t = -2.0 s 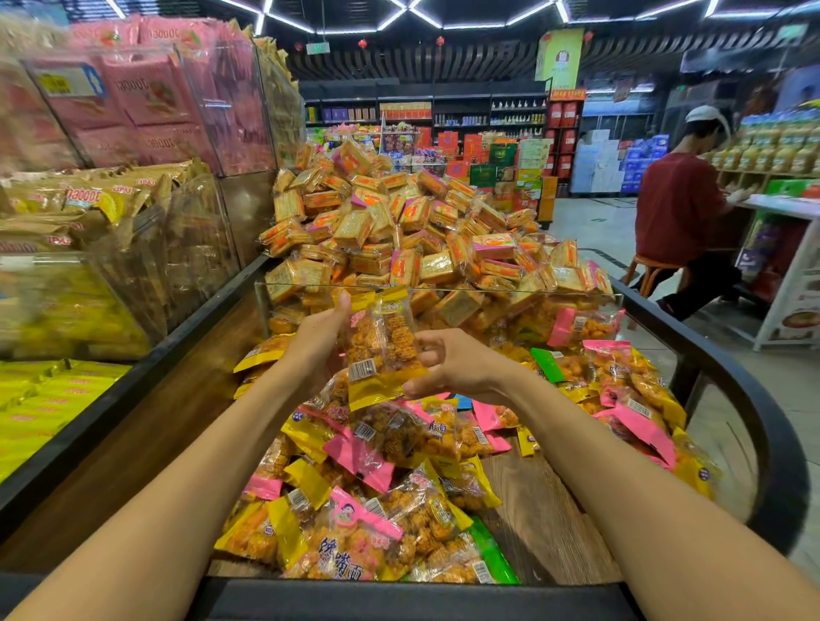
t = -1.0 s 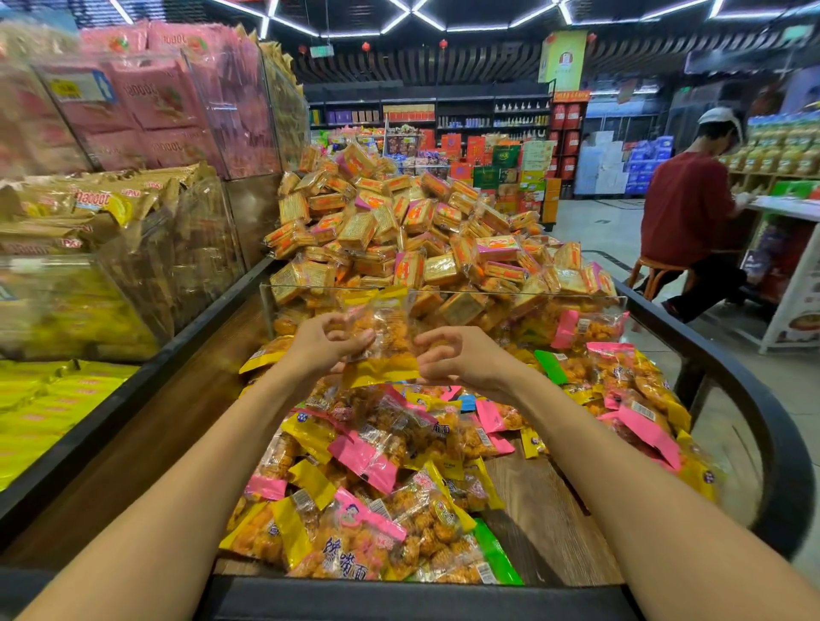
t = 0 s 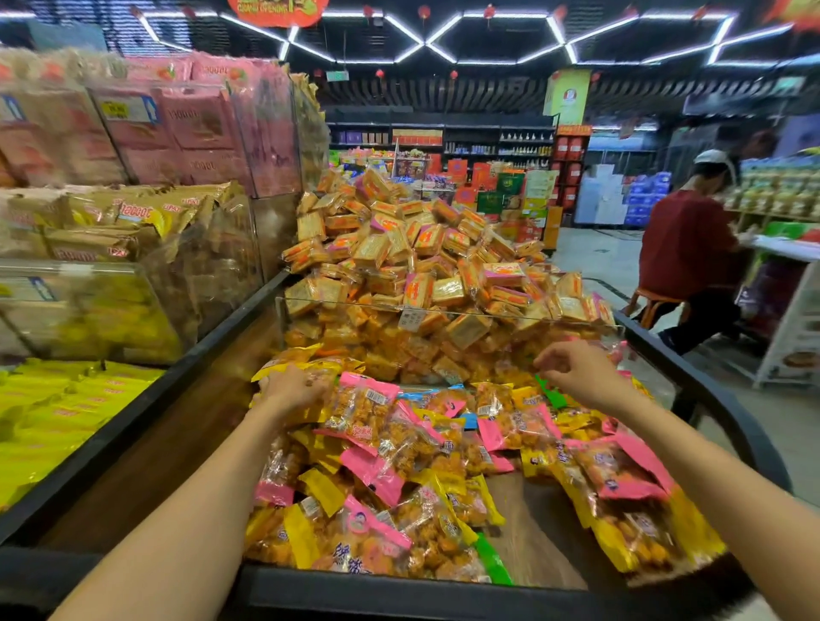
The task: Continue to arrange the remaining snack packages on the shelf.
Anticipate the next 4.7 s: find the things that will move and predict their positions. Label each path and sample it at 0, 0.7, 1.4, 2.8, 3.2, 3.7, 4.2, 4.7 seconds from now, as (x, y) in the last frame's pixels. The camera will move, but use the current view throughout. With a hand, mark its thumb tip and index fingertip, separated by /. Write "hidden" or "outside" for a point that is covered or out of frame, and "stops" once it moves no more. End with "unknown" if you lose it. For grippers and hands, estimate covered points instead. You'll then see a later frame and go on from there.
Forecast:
yellow-edged snack packet: (493, 401) (514, 398) (507, 358) (436, 398) (432, 394) (430, 391) (417, 384) (439, 375)
left hand: (327, 383)/(297, 385) (498, 388)/(496, 399) (497, 353)/(491, 349) (412, 354)/(424, 364) (409, 343)/(419, 354) (409, 340)/(417, 349) (395, 331)/(399, 340) (417, 414)/(413, 381)
right hand: (542, 371)/(533, 367) (576, 389)/(574, 384) (595, 396)/(586, 391) (440, 341)/(444, 368) (439, 329)/(439, 363) (446, 324)/(449, 354) (418, 428)/(421, 391) (443, 422)/(448, 397)

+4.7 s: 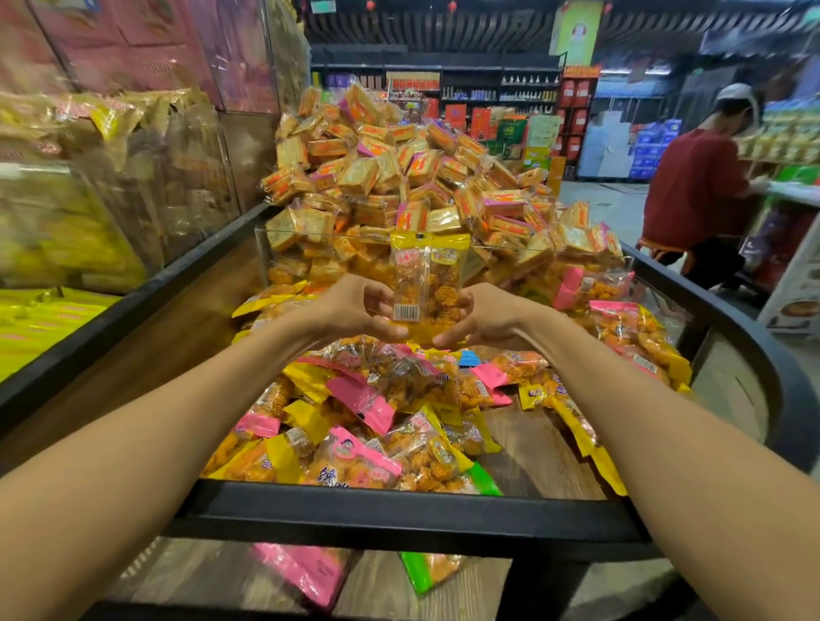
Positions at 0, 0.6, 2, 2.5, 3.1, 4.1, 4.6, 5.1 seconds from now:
yellow-edged snack packet: (428, 288) (424, 272) (415, 316) (429, 292) (407, 265) (318, 308) (304, 311) (304, 311)
left hand: (405, 336)/(401, 304) (417, 263)/(408, 272) (399, 251)/(405, 276) (415, 337)/(400, 301) (407, 282)/(385, 261) (332, 302)/(308, 300) (509, 333)/(494, 344) (527, 368)/(513, 353)
right hand: (434, 346)/(440, 322) (420, 327)/(433, 268) (437, 249)/(431, 274) (464, 233)/(463, 259) (420, 316)/(422, 282) (560, 310)/(559, 303) (576, 323)/(578, 322) (581, 313)/(584, 319)

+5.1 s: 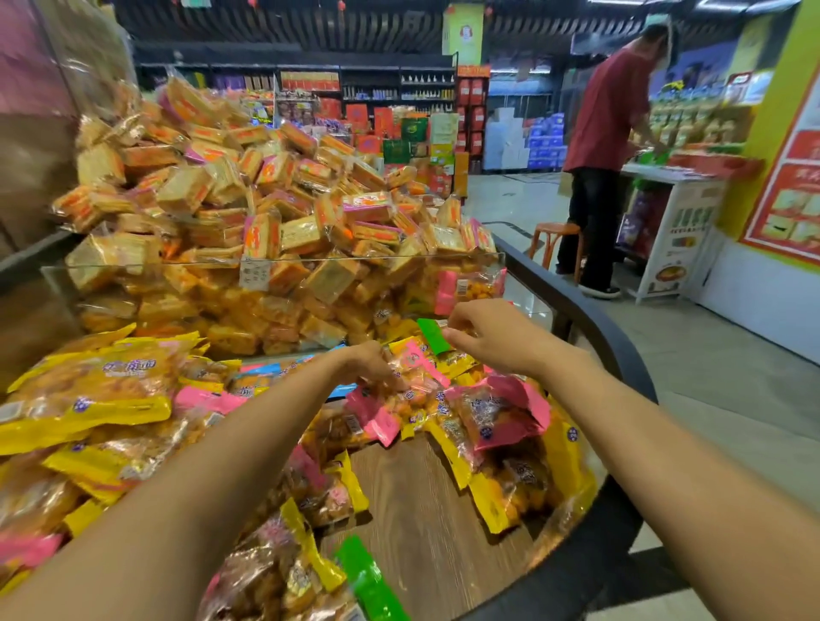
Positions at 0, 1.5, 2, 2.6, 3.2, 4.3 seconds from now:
pink-edged snack packet: (400, 389) (247, 385) (228, 387) (206, 374) (174, 317) (158, 381)
left hand: (407, 391)/(390, 376) (211, 315)/(228, 331) (200, 309)/(206, 334) (181, 300)/(194, 315) (218, 388)/(217, 347) (202, 285)/(204, 322)
right hand: (439, 329)/(448, 332) (252, 295)/(280, 332) (252, 298)/(259, 322) (225, 331)/(250, 324) (240, 378)/(237, 355) (261, 278)/(262, 312)

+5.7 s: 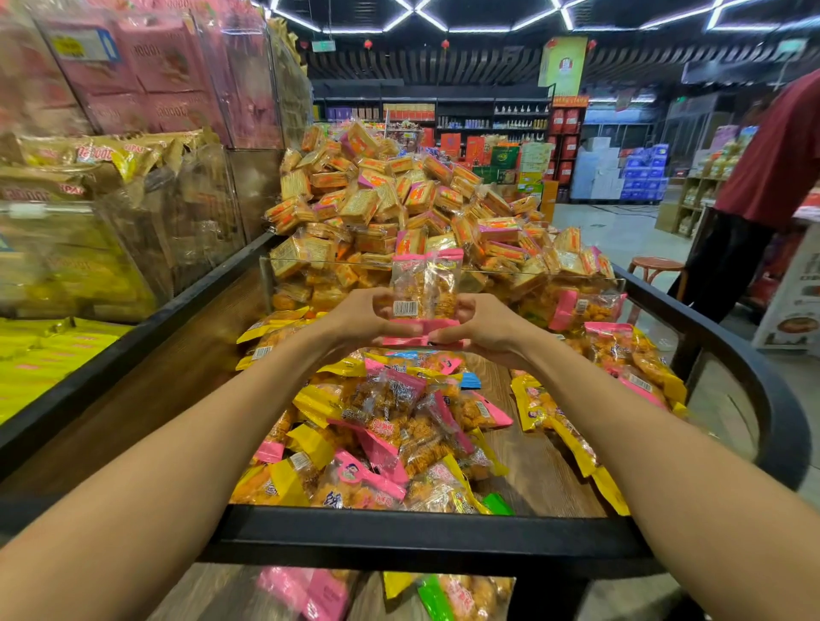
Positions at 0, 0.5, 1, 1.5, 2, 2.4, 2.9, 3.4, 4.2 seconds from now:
pink-edged snack packet: (425, 297) (370, 346) (365, 360) (384, 373) stops
pink-edged snack packet: hidden hidden (613, 418) (613, 418) (621, 421) (570, 384) (454, 338) (457, 339) (430, 330)
left hand: (424, 333)/(403, 297) (381, 344)/(354, 302) (356, 354)/(344, 352) (442, 326)/(431, 319) (607, 414)/(586, 408) (558, 383)/(558, 374) (439, 340)/(426, 332) (450, 300)/(446, 319) (403, 283)/(412, 297)
right hand: (430, 346)/(429, 316) (466, 313)/(466, 294) (580, 324)/(579, 323) (615, 333)/(608, 335) (616, 325)/(607, 328) (620, 330)/(616, 339) (504, 294)/(500, 300) (471, 302)/(471, 315) (435, 375)/(434, 347)

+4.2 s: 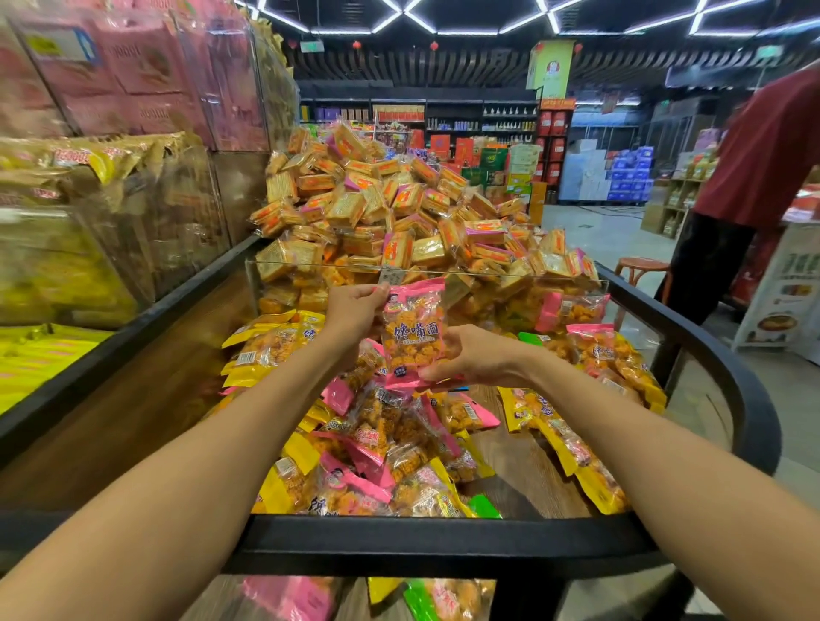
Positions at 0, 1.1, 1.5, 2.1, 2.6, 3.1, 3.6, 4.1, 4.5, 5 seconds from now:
pink-edged snack packet: (415, 333) (438, 303) (408, 327) (435, 351) (430, 350) (423, 343) (416, 323) (428, 307) (396, 301) (351, 337)
left hand: (388, 287)/(397, 301) (434, 316)/(412, 304) (416, 301)/(411, 325) (433, 302)/(436, 323) (416, 299)/(426, 313) (399, 293)/(408, 303) (390, 278)/(396, 302) (427, 353)/(407, 327) (394, 323)/(372, 301) (336, 322)/(337, 312)
right hand: (420, 378)/(420, 350) (454, 350)/(447, 309) (415, 364)/(411, 317) (454, 302)/(453, 319) (452, 302)/(448, 317) (446, 303)/(439, 319) (430, 376)/(437, 335) (436, 354)/(451, 319) (446, 351)/(444, 327) (459, 342)/(458, 327)

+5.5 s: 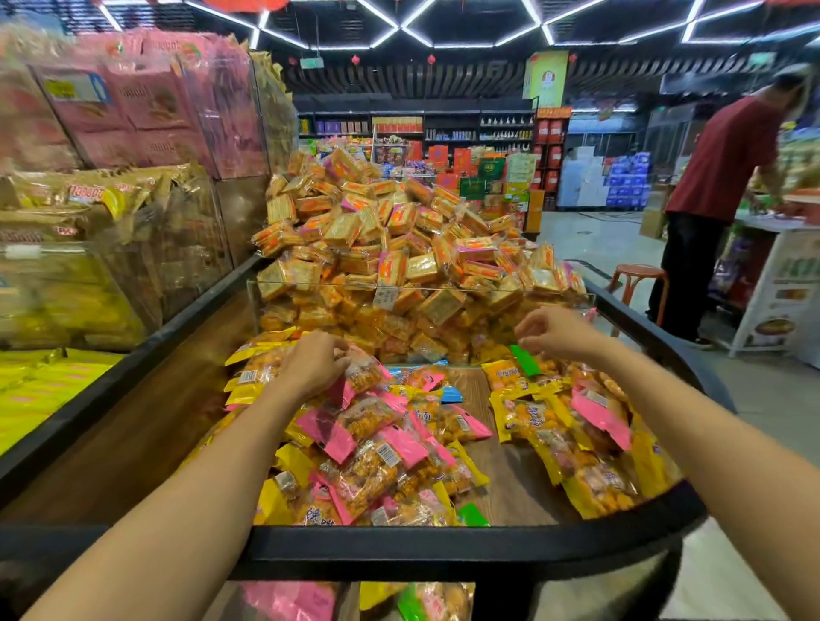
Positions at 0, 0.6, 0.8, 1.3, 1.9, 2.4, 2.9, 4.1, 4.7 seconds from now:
pink-edged snack packet: (360, 375) (362, 414) (363, 430) stops
pink-edged snack packet: (600, 407) (600, 407) (605, 410) (573, 402) (427, 375) (433, 369) (413, 371) (404, 335) (413, 326)
left hand: (350, 355)/(344, 348) (549, 365)/(528, 384) (596, 382)/(580, 399) (572, 390)/(563, 391) (417, 360)/(411, 360) (425, 323)/(423, 352) (397, 329)/(406, 335) (396, 386)/(380, 337) (401, 308)/(399, 316)
right hand: (520, 340)/(517, 336) (613, 323)/(628, 349) (609, 326)/(624, 353) (613, 326)/(617, 356) (482, 315)/(489, 341) (441, 322)/(437, 332) (426, 326)/(422, 335) (419, 379)/(421, 339) (414, 361)/(425, 319)

